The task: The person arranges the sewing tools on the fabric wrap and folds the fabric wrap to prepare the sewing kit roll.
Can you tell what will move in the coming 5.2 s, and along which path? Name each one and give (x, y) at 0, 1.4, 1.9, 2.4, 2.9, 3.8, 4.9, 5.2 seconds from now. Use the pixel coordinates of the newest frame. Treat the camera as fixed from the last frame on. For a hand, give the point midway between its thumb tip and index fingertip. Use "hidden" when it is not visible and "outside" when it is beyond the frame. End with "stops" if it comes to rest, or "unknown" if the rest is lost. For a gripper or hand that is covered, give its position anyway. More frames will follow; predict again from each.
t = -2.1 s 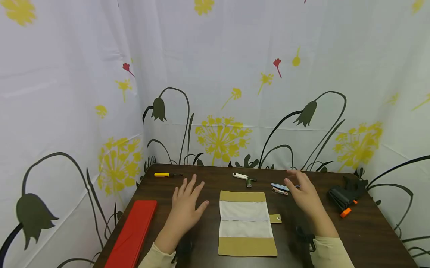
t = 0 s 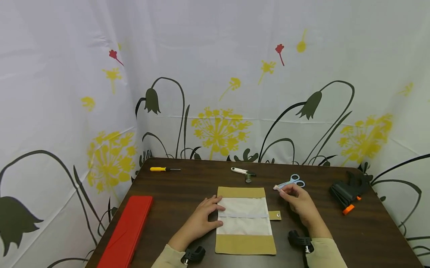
small white and pink patterned strip: (280, 189) (236, 197) (231, 201) (227, 206) (226, 208) (224, 213) stops
right hand: (271, 190) (225, 198) (221, 199) (220, 200) (218, 202) (216, 206) (216, 206) (218, 202)

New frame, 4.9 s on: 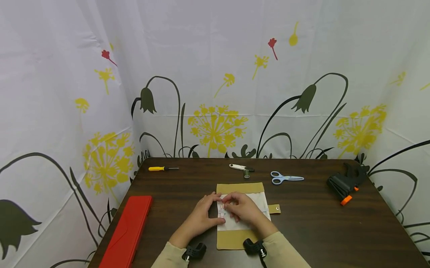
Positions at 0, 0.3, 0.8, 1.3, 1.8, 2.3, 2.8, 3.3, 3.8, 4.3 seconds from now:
green thread spool: (247, 174) (247, 174) (247, 174) (247, 174) (247, 175) (246, 177) (248, 176) (257, 170) (236, 187) (234, 193)
right hand: (215, 203) (217, 199) (240, 175) (239, 166) (239, 169) (236, 172) (238, 175) (247, 167) (228, 183) (226, 188)

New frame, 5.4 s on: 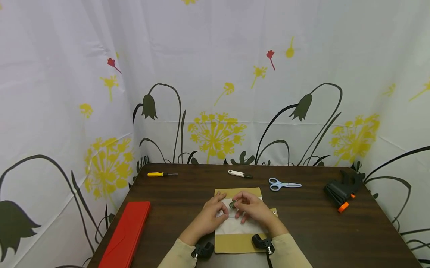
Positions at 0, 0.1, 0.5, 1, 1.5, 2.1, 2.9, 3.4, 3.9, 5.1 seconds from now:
green thread spool: (232, 205) (232, 204) (234, 209) (232, 211) (232, 210) (231, 212) (231, 213) (231, 212) (231, 212) (231, 215)
right hand: (225, 201) (225, 201) (225, 204) (223, 207) (223, 209) (223, 210) (223, 210) (221, 211) (221, 211) (222, 215)

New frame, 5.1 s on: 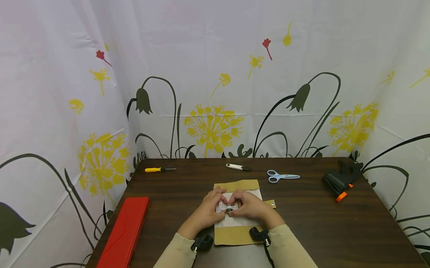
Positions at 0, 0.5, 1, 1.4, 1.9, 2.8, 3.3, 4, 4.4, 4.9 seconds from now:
white thread snips with black cap: (239, 167) (239, 167) (239, 167) (239, 167) (239, 167) (238, 168) (237, 169) (245, 161) (265, 160) (265, 172)
right hand: (220, 209) (220, 207) (220, 200) (228, 184) (237, 163) (235, 168) (234, 170) (242, 168) (254, 167) (252, 173)

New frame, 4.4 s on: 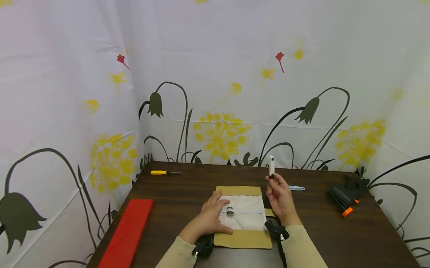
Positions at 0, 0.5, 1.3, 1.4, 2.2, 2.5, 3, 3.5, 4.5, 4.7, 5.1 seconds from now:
white thread snips with black cap: (272, 168) (272, 180) (248, 194) (248, 194) (247, 197) (247, 196) (247, 197) (245, 199) (241, 205) (241, 206) (241, 209)
right hand: (260, 175) (258, 181) (237, 190) (237, 190) (237, 187) (238, 187) (237, 187) (236, 190) (234, 193) stops

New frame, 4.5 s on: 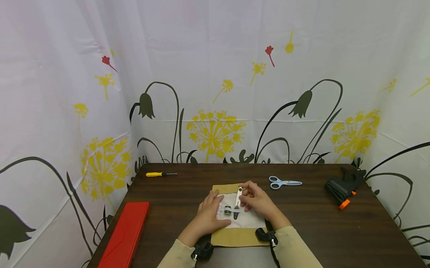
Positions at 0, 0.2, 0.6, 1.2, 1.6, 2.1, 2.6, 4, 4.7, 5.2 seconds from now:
right hand: (230, 192) (229, 193) (229, 194) (228, 197) (228, 198) (232, 191) (258, 179) (269, 180) (269, 182) (271, 178)

